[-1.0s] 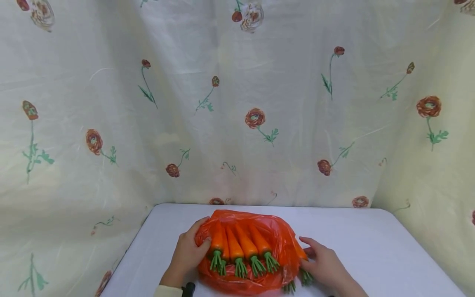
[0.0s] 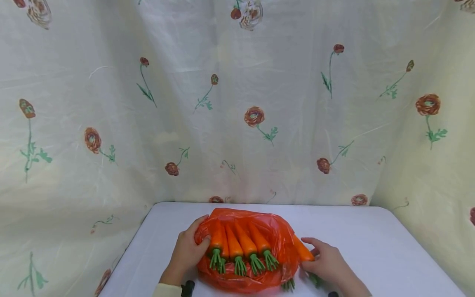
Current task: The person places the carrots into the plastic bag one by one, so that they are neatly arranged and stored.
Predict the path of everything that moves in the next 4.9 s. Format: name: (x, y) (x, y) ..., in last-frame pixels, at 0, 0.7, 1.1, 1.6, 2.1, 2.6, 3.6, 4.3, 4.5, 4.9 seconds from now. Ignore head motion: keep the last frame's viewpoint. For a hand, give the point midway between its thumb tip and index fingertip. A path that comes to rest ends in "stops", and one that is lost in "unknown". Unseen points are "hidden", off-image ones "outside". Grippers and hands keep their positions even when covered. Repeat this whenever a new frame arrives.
orange toy carrot with green top: (304, 251) (305, 252) (305, 249) (306, 243) (310, 239) (301, 238) (241, 245) (232, 240) stops
right hand: (301, 246) (304, 248) (305, 245) (307, 237) (312, 233) (306, 231) (249, 239) (239, 233) stops

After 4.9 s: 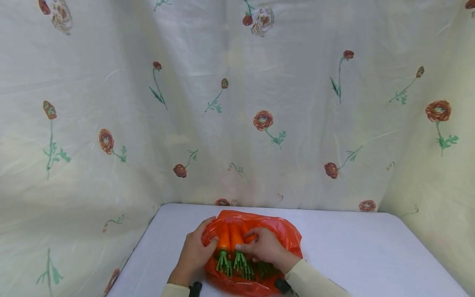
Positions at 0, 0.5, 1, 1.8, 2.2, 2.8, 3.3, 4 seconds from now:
right hand: (246, 236) (247, 233) (257, 228) (315, 224) (309, 239) (300, 250) (295, 255) (297, 255)

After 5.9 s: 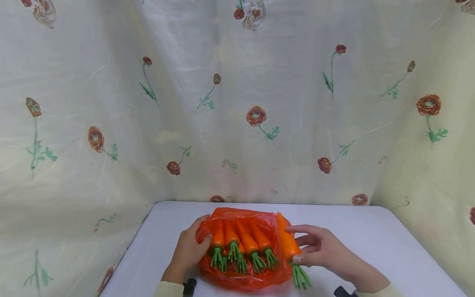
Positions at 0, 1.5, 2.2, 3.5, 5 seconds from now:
orange toy carrot with green top: (289, 244) (245, 238) (243, 238) (245, 243) (241, 235)
right hand: (291, 236) (249, 230) (247, 232) stops

